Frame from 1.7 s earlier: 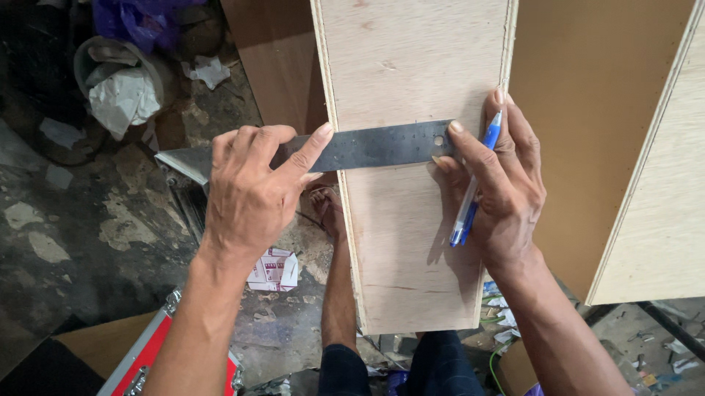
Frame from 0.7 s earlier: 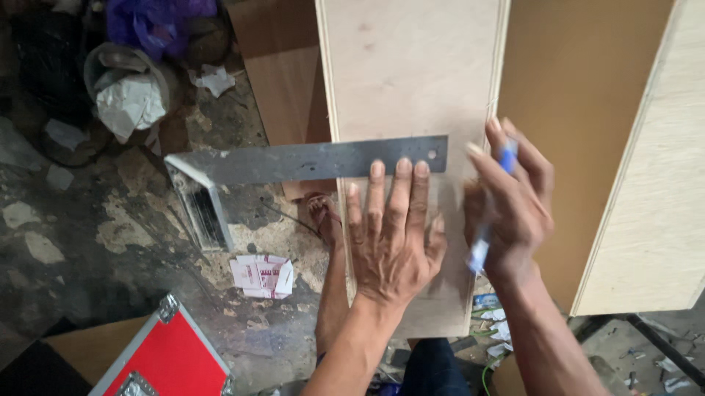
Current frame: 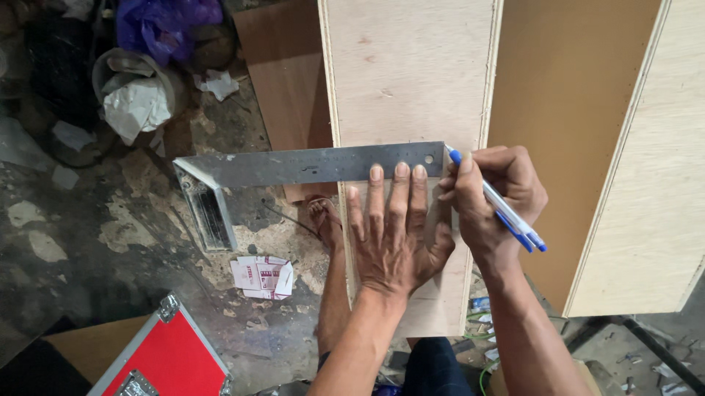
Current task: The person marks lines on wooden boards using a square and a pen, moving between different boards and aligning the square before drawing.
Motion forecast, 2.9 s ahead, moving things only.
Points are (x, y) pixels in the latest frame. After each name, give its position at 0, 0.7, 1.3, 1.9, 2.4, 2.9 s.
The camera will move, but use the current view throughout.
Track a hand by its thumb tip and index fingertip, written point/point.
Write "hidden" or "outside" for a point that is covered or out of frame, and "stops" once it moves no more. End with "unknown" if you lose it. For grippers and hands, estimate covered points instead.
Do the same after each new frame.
blue and clear ballpoint pen: (497, 199) (457, 151) (446, 144) (443, 144) (441, 141) (440, 139)
right hand: (468, 155)/(473, 172) (396, 160)/(401, 151) (382, 140)/(398, 147) (381, 139)/(397, 146) (380, 139)/(396, 148) (380, 132)/(397, 143)

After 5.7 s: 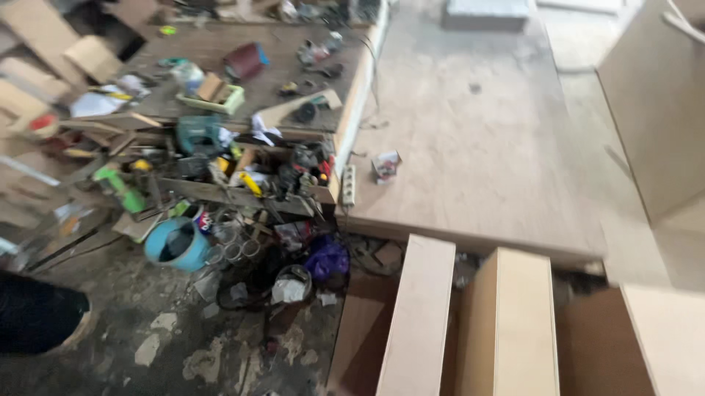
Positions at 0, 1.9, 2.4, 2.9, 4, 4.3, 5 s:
metal try square with black handle: hidden outside (442, 367) (447, 372) (443, 368) stops
blue and clear ballpoint pen: hidden (652, 368) (464, 309) (470, 317) (461, 312) (461, 312) (459, 306)

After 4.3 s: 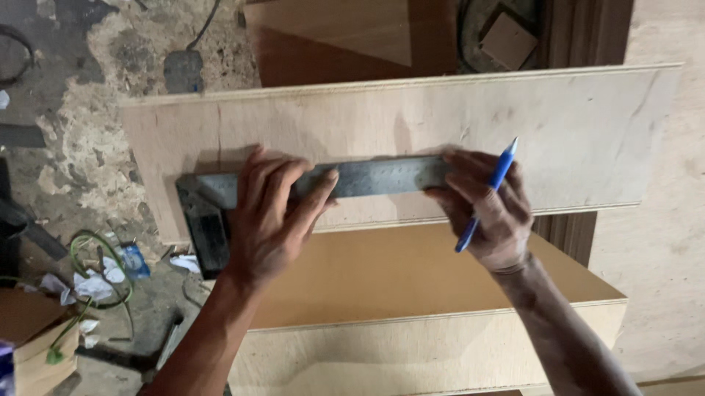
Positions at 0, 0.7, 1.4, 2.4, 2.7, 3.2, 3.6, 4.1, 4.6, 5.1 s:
metal try square with black handle: (311, 183) (316, 183) (317, 181) (322, 178) stops
blue and clear ballpoint pen: (487, 196) (500, 186) (496, 189) (502, 187) (504, 186) (505, 186) (506, 186) (507, 185) (508, 184) (547, 196)
left hand: (335, 197)/(335, 174) (338, 186)/(339, 169) (332, 185)/(341, 172) (336, 180)/(347, 170) (343, 182)/(349, 170) stops
right hand: (427, 185)/(445, 178) (437, 185)/(457, 175) (440, 185)/(457, 177) (440, 183)/(462, 177) (449, 179)/(464, 178) (446, 183)/(466, 176) (447, 181)/(468, 173) (448, 178)/(468, 174) (447, 178)/(468, 172) (569, 210)/(516, 158)

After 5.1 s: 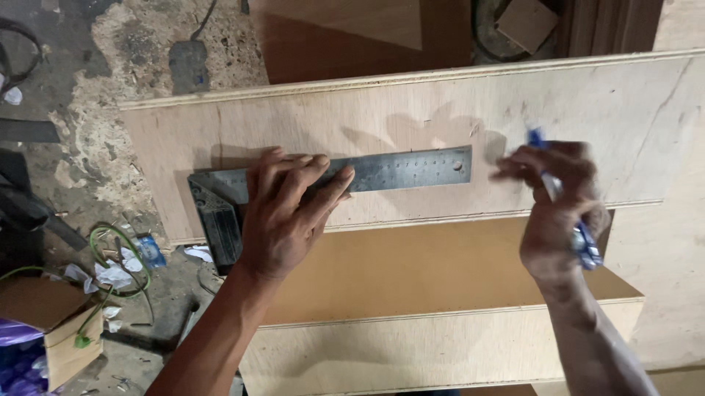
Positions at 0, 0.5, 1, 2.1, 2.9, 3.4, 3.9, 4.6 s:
metal try square with black handle: (328, 175) (330, 174) (325, 177) (338, 172) (301, 178) stops
blue and clear ballpoint pen: (562, 199) (538, 209) (583, 204) (567, 192) (422, 152) (421, 152) (417, 157) (507, 123)
left hand: (347, 185)/(350, 171) (350, 187)/(354, 170) (346, 180)/(347, 175) (353, 186)/(362, 171) (337, 185)/(323, 176) (338, 188)/(325, 176) (340, 189)/(327, 176) (333, 183)/(319, 178)
right hand: (585, 218)/(530, 156) (515, 172)/(504, 171) (552, 159)/(532, 159) (501, 173)/(520, 188) (372, 153)/(376, 149) (373, 153)/(376, 156) (358, 149)/(376, 157) (470, 157)/(458, 104)

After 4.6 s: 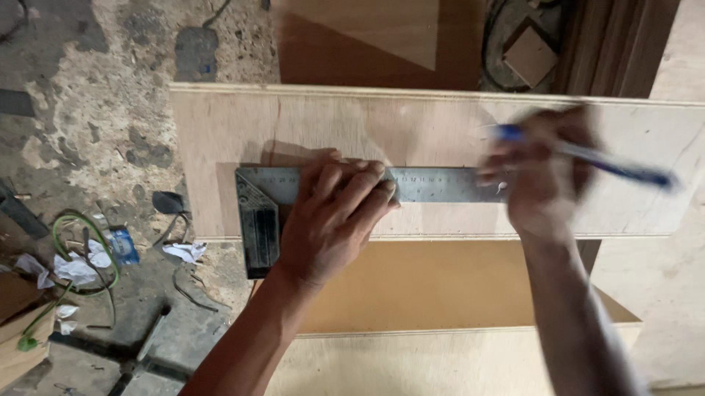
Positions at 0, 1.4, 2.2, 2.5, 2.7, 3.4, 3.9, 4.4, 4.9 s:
metal try square with black handle: (366, 184) outside outside outside outside outside outside outside outside
blue and clear ballpoint pen: (582, 155) outside outside outside outside outside outside outside outside
left hand: (399, 195)/(386, 188) outside outside outside outside outside outside outside outside
right hand: (546, 184)/(522, 131) outside outside outside outside outside outside outside outside

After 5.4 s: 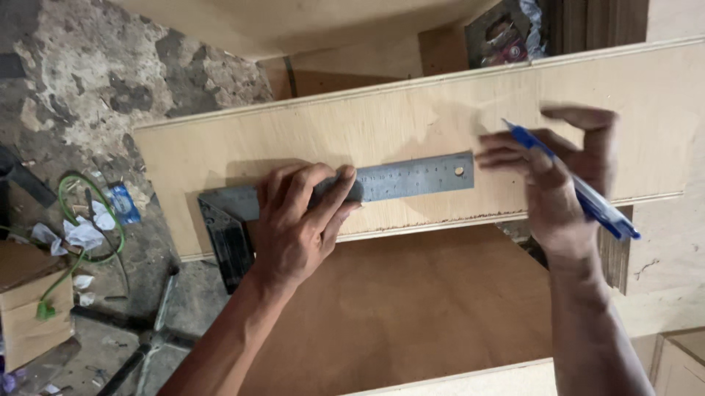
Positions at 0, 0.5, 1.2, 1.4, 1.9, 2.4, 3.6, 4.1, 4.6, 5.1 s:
metal try square with black handle: (333, 186) (329, 187) (328, 187) (321, 186) (307, 190) (304, 188) (305, 187) (325, 200) outside outside
blue and clear ballpoint pen: (573, 181) (557, 195) (606, 167) (459, 175) (421, 164) (411, 162) (468, 124) (505, 363) outside outside
left hand: (357, 199)/(352, 170) (356, 198)/(352, 167) (355, 196)/(352, 169) (355, 195)/(348, 167) (351, 200)/(332, 178) (347, 197)/(323, 194) (344, 194)/(322, 196) (351, 213)/(320, 186) outside outside
right hand: (528, 150)/(548, 115) (506, 165)/(509, 175) (533, 135)/(538, 129) (400, 169)/(403, 154) (364, 159)/(374, 159) (355, 156)/(368, 160) (416, 126)/(432, 135) unknown

